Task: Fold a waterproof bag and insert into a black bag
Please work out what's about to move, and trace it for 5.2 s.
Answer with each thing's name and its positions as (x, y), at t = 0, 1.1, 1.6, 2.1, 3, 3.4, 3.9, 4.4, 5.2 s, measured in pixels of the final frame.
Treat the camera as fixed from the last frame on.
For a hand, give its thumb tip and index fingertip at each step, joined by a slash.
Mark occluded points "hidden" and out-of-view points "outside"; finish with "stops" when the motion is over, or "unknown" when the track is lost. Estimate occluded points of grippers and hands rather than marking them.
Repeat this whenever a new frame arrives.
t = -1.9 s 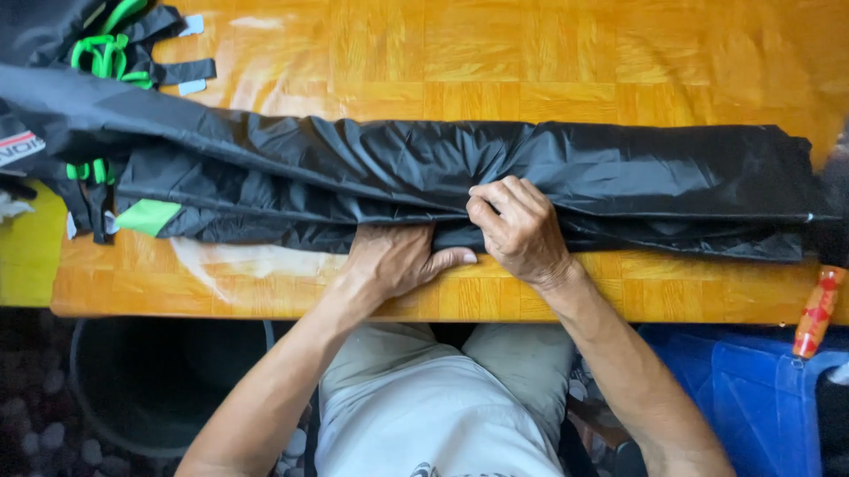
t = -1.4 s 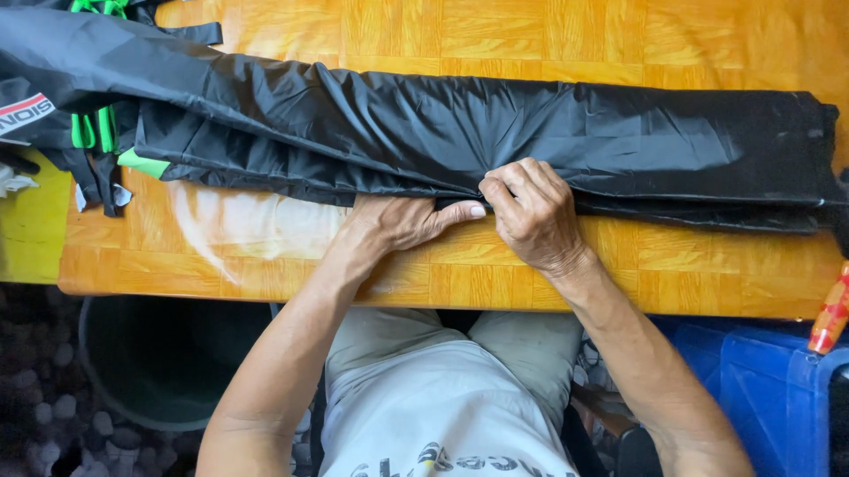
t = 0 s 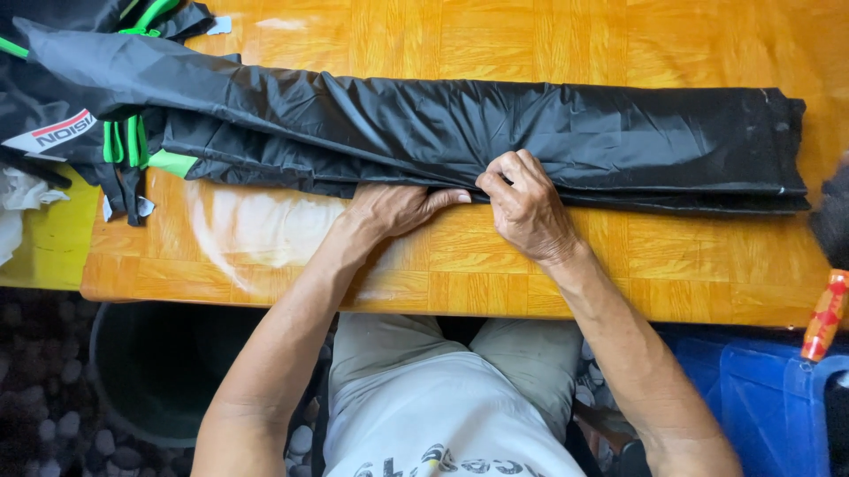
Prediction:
long black waterproof bag: (431, 136) (422, 133) (434, 137) (420, 139) (415, 139) (412, 140) (416, 137) (407, 140) (407, 139)
left hand: (462, 194)/(459, 158) (488, 148)/(500, 107) (504, 176)/(505, 111) (503, 176)/(497, 112) (495, 183)/(494, 116) (502, 180)/(494, 113) (502, 182)/(486, 110) (460, 146)/(437, 94) (369, 106)/(295, 58)
right hand: (493, 177)/(485, 191) (502, 176)/(496, 192) (486, 147)/(510, 119) (597, 133)/(639, 86) (492, 142)/(525, 88) (654, 134)/(713, 92) (469, 128)/(484, 72) (459, 125)/(466, 77) (452, 134)/(466, 81)

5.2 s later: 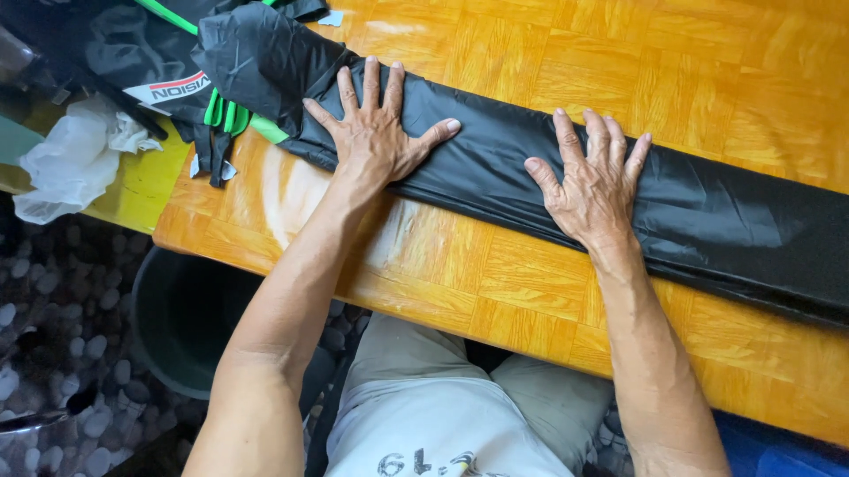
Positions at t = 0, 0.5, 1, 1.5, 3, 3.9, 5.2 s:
long black waterproof bag: (484, 159) (483, 157) (481, 160) (477, 155) (477, 166) (487, 159) (477, 189)
left hand: (458, 121)/(396, 60) (436, 112)/(386, 59) (436, 117)/(386, 62) (435, 113)/(381, 56) (410, 203)/(408, 176) (401, 174)/(345, 160) (394, 199)/(373, 167)
right hand: (530, 163)/(557, 115) (530, 165)/(558, 117) (526, 168)/(558, 121) (525, 165)/(558, 117) (525, 173)/(558, 120) (501, 213)/(492, 172) (487, 211)/(516, 146)

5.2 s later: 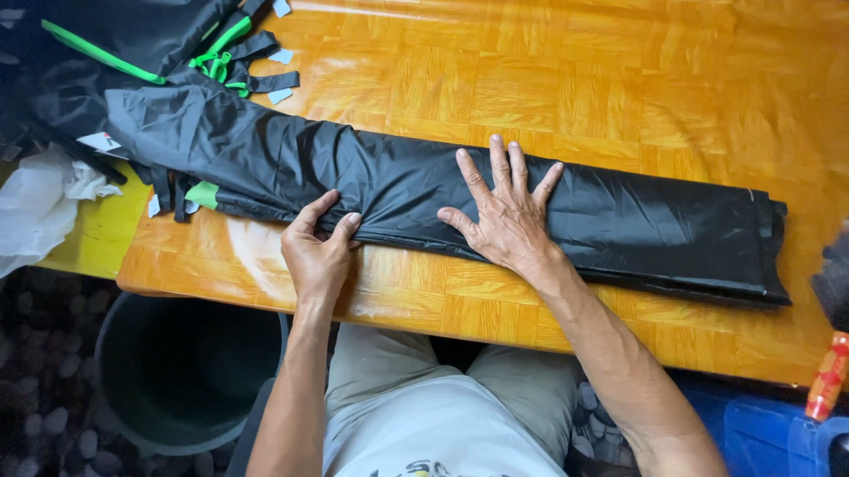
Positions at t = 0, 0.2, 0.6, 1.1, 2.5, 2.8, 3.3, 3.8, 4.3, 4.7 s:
long black waterproof bag: (431, 196) (424, 193) (431, 191) (435, 194) (421, 196) (417, 191) (413, 194) (420, 193) (432, 193) (429, 194)
left hand: (356, 214)/(333, 187) (350, 217)/(332, 187) (460, 194)/(455, 150) (479, 223)/(461, 147) (436, 182)/(425, 136) (386, 166)/(357, 112) (340, 151)/(321, 117) (344, 150)/(315, 109) (465, 197)/(457, 148) (478, 211)/(466, 149)
right hand: (443, 216)/(461, 155) (440, 215)/(460, 156) (447, 211)/(464, 150) (529, 206)/(578, 154) (432, 197)/(452, 147) (421, 209)/(450, 146) (420, 212)/(451, 147) (418, 210)/(450, 145) (447, 218)/(474, 143) (490, 205)/(529, 148)

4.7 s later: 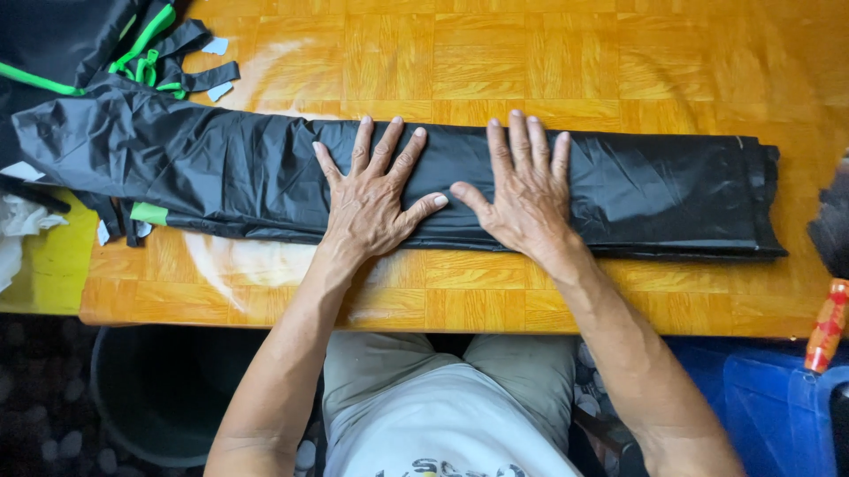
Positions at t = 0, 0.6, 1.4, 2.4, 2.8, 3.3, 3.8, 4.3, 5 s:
long black waterproof bag: (391, 186) (393, 186) (412, 184) (428, 186) (430, 184) (391, 189) (371, 183) (362, 184) (350, 183)
left hand: (445, 199)/(424, 131) (545, 215)/(543, 148) (613, 228)/(625, 158) (623, 235)/(641, 166) (625, 247)/(649, 171) (610, 247)/(661, 154) (612, 156)/(608, 80) (578, 150)/(598, 126) (571, 135)/(587, 106)
right hand: (458, 189)/(494, 122) (534, 174)/(575, 122) (616, 177)/(645, 131) (753, 221)/(818, 247) (690, 199)/(725, 191) (646, 221)/(665, 217) (622, 239)/(596, 190) (603, 155)/(623, 117) (562, 166)/(595, 123)

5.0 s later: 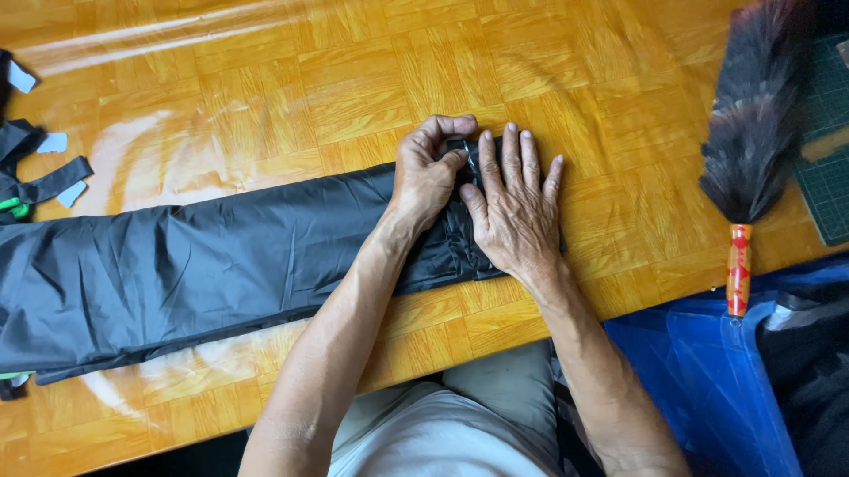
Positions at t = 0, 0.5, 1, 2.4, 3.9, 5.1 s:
long black waterproof bag: (249, 261) (229, 267) (230, 268) (238, 262) (156, 287) (179, 292)
left hand: (466, 151)/(473, 121) (446, 135)/(464, 116) (450, 199)/(472, 170) (449, 210)/(468, 170) (386, 180)/(370, 164) (332, 233)/(325, 188)
right hand: (464, 187)/(484, 137) (455, 193)/(470, 143) (462, 197)/(472, 144) (468, 222)/(492, 222) (392, 312)/(395, 223) (348, 214)/(360, 156)

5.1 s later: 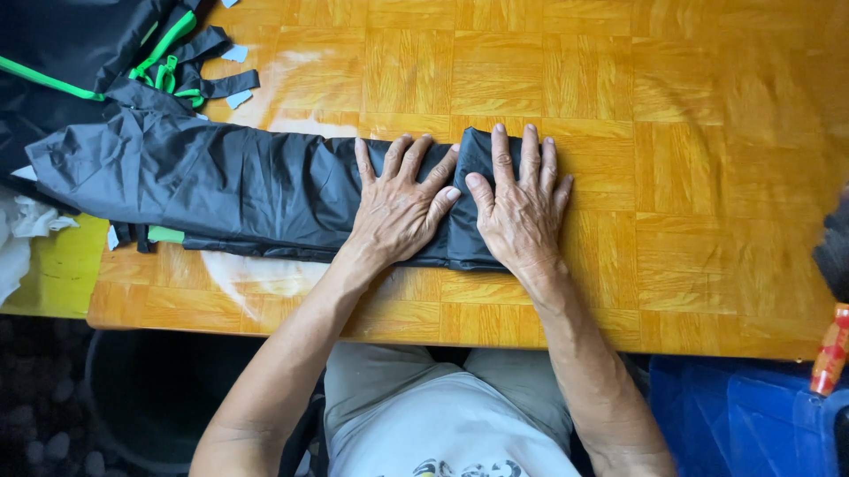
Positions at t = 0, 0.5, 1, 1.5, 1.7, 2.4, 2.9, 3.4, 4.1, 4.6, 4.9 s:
long black waterproof bag: (312, 199) (353, 193) (352, 193) (354, 192) (347, 197) (343, 197) (354, 199) (357, 199) (352, 197) (370, 176) (371, 176)
left hand: (455, 188)/(458, 148) (542, 211)/(526, 178) (514, 222)/(538, 157) (520, 221)/(533, 160) (523, 222)/(529, 161) (528, 227)/(526, 164) (541, 237)/(532, 157) (543, 259)/(529, 158) (530, 238)/(525, 161) (533, 223)/(526, 149) (526, 203)/(521, 159)
right hand: (470, 176)/(496, 128) (526, 171)/(544, 129) (529, 179)/(543, 131) (549, 177)/(585, 147) (545, 175)/(578, 144) (567, 164)/(590, 134) (535, 173)/(543, 127) (537, 183)/(553, 136) (521, 158)/(529, 125) (531, 140)/(531, 122) (523, 145)/(527, 133)

